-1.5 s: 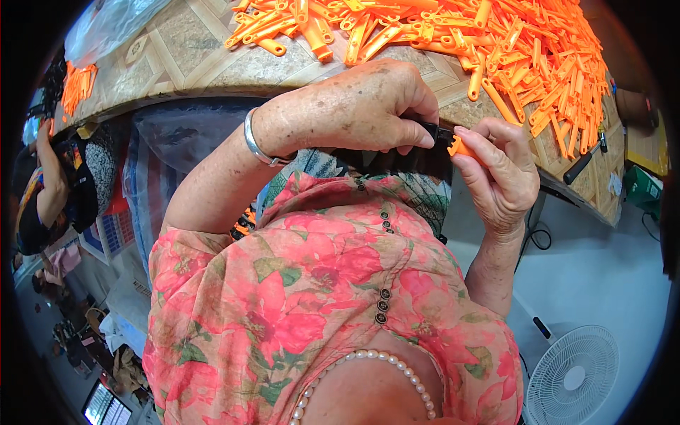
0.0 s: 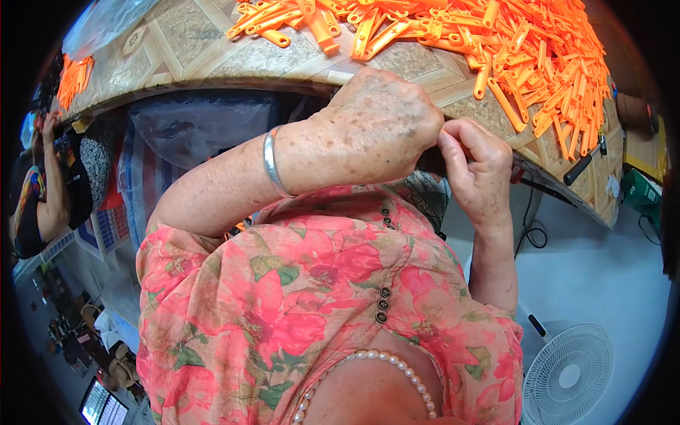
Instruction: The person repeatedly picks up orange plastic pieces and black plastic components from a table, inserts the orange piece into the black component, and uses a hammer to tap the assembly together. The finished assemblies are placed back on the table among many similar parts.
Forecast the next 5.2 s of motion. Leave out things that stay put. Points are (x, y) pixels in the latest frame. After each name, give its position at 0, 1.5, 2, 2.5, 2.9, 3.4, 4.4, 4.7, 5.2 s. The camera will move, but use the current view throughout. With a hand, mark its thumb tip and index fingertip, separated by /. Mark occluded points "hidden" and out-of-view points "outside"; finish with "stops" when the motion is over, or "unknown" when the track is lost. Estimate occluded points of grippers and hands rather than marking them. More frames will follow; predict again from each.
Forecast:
small mallet with black grip: (586, 160) (586, 160) (586, 160) (596, 167) (474, 141) (465, 149) (464, 141) (487, 134) (606, 159)
black pasta server head: hidden (393, 161) (386, 162) (394, 162) (396, 163) (397, 164) (399, 160) (399, 160) (428, 126)
orange plastic handle half: hidden (439, 132) (434, 90) (434, 85) (435, 82) (433, 81) (432, 75) (431, 78) (483, 111)
left hand: (418, 141)/(404, 130) (413, 157)/(435, 145) (414, 129)/(431, 126) (417, 125)/(432, 127) (418, 123)/(433, 126) (418, 122)/(433, 127) (417, 117)/(433, 124) (417, 116)/(433, 125) (423, 133)/(437, 112)
right hand: (439, 137)/(439, 137) (447, 135)/(452, 124) (567, 146)/(585, 142) (584, 179)/(600, 166) (480, 190)/(487, 152) (478, 199)/(476, 162) (481, 185)/(476, 150) (486, 186)/(484, 149) (583, 170)/(598, 162)

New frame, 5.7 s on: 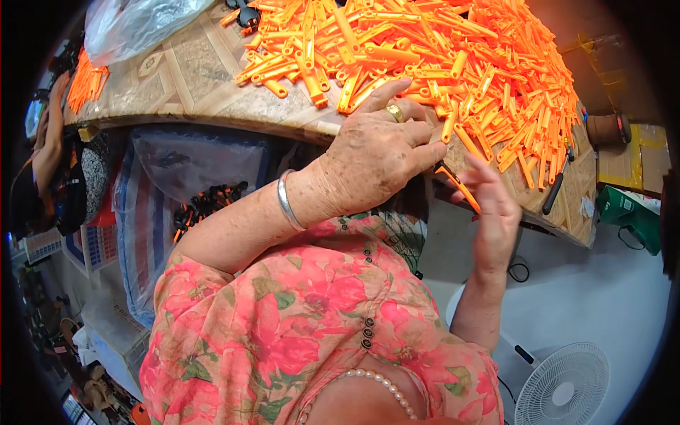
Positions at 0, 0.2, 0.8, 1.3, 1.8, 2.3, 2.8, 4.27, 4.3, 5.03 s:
black pasta server head: (427, 159) (410, 98) (329, 68) (325, 73) (331, 82) (323, 85) (354, 86) (367, 101) (366, 102) (356, 109)
orange plastic handle half: (462, 189) (446, 167) (389, 136) (397, 135) (398, 146) (393, 140) (422, 150) (421, 168) stops
orange plastic handle half: hidden hidden hidden hidden (436, 155) (422, 133) (422, 144) (420, 162) stops
left hand: (422, 160)/(439, 150) (413, 132)/(448, 115) (356, 89)/(365, 82) (353, 94)/(363, 90) (361, 107)/(372, 101) (353, 105)/(362, 97) (385, 110)/(396, 102) (399, 157)/(404, 138) (397, 156)/(401, 139) (410, 168)/(419, 149)
right hand: (479, 181)/(467, 156) (451, 163)/(444, 137) (390, 116)/(380, 92) (427, 36)/(425, 26) (451, 143)/(454, 135) (418, 136)/(432, 128) (420, 147)/(432, 137) (412, 166)/(413, 164) (411, 166)/(412, 163) (414, 175)/(413, 164)

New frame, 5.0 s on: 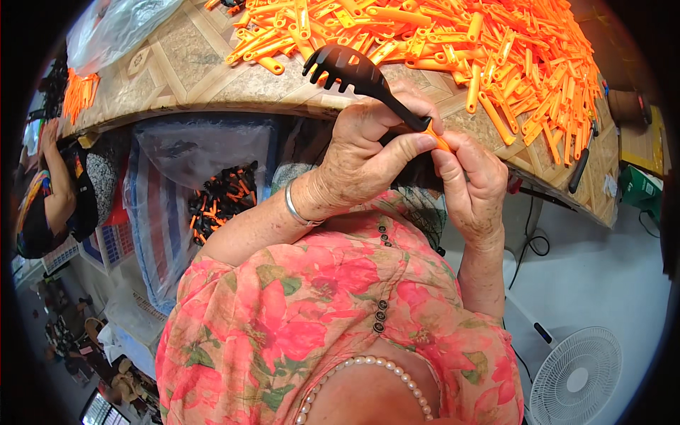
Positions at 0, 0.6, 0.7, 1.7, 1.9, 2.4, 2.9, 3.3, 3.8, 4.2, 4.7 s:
small mallet with black grip: (585, 152) (585, 152) (585, 152) (577, 160) (458, 159) (455, 149) (511, 135) (597, 187) (593, 170) (603, 164) (603, 164)
black pasta server head: (363, 78) (357, 173) (363, 182) (377, 175) (383, 176) (384, 174) (380, 168) (356, 170) (174, 198) hidden hidden
orange plastic handle half: (442, 147) (440, 150) (426, 140) (417, 101) (418, 96) (420, 87) (415, 92) (415, 87) (144, 189) hidden hidden
orange plastic handle half: (441, 141) (439, 145) (425, 137) (416, 99) (417, 94) (420, 85) (414, 90) (414, 85) (143, 187) hidden hidden
left hand: (429, 142)/(439, 121) (391, 115)/(432, 153) (401, 150)/(424, 156) (400, 138)/(411, 138) (405, 136)/(416, 136) (404, 130)/(417, 135) (398, 125)/(414, 129) (376, 125)/(411, 123) (154, 189)/(156, 178) (185, 98)/(162, 84) outside
right hand: (433, 149)/(432, 137) (453, 146)/(442, 125) (447, 138)/(434, 115) (556, 186)/(569, 153) (475, 202)/(475, 169) (474, 191)/(470, 158) (501, 185)/(509, 150) (582, 188)/(597, 183) (588, 170)/(602, 168) (551, 134)/(569, 117) (486, 139)/(479, 118)

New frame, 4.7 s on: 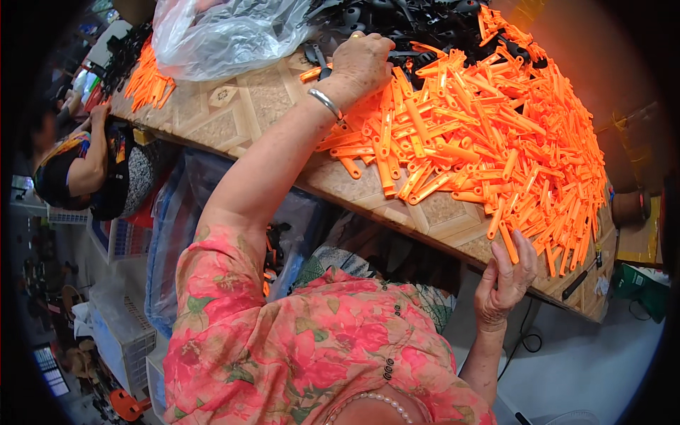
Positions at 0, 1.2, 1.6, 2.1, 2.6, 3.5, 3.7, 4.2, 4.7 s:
black pasta server head: hidden (425, 75) (437, 96) (449, 86) (429, 100) (422, 147) (428, 148) (424, 155) (414, 156)
left hand: (386, 63)/(388, 49) (405, 43)/(406, 40) (428, 61)/(430, 58) (416, 63)/(425, 51) (443, 126)/(449, 127) (441, 172)/(447, 159) (447, 177)/(452, 163) (442, 182)/(447, 172) (438, 181)/(445, 170)
right hand: (497, 258)/(495, 243) (463, 226)/(463, 209) (453, 148)/(481, 118) (446, 137)/(454, 110) (436, 167)/(447, 138) (517, 210)/(517, 193) (526, 200)/(533, 179) (517, 186)/(537, 171) (491, 153)/(502, 155)

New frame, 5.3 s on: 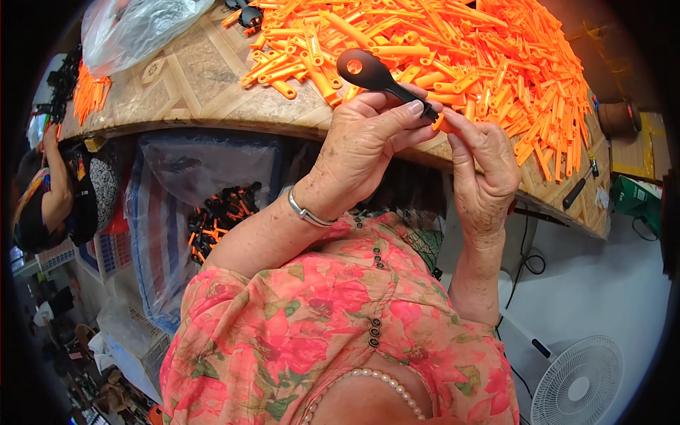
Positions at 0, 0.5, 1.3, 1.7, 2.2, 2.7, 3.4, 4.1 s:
black pasta server head: (373, 75) (380, 80) (380, 82) (383, 95) (378, 117) (416, 142) (405, 153) (405, 181)
orange plastic handle half: (442, 124) (445, 130) (446, 135) (463, 152) (471, 166) (449, 158) (428, 158) (438, 168)
left hand: (414, 104)/(424, 94) (427, 113)/(433, 104) (428, 121)/(435, 109) (440, 150)/(447, 122) (364, 74)/(382, 31) (414, 153)/(402, 137) (400, 166)/(386, 147) (392, 179)/(416, 157)
right hand: (454, 135)/(451, 111) (447, 138)/(450, 116) (444, 142)/(449, 122) (446, 147)/(453, 132) (452, 159)/(459, 151) (437, 152)/(443, 143) (428, 160)/(433, 150) (441, 173)/(447, 165)

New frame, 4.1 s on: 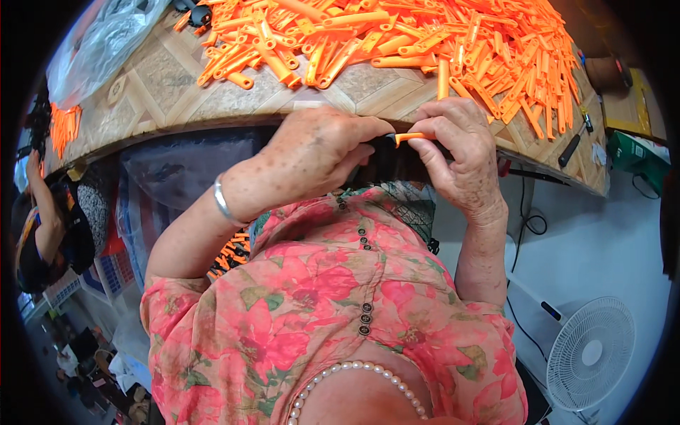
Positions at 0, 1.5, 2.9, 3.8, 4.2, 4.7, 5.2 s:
small mallet with black grip: (578, 137) (578, 137) (423, 131) (405, 153) (585, 125) (576, 115) (576, 115)
black pasta server head: (380, 154) (355, 174) (360, 168) (358, 169) (354, 161) (345, 151) (332, 131)
orange plastic handle half: (414, 136) (381, 93) (372, 87) (369, 83) (379, 86) (378, 58) (361, 52)
left hand: (366, 154)/(389, 127) (369, 142)/(388, 129) (363, 130)/(381, 129) (361, 130)/(379, 130) (357, 117)/(386, 126) (353, 101)/(383, 109) (341, 104)/(347, 108)
right hand: (419, 141)/(424, 131) (567, 134)/(574, 128) (450, 176)/(441, 135) (438, 186)/(427, 146) (570, 145)/(585, 131) (520, 89)/(527, 68) (463, 38)/(484, 32)

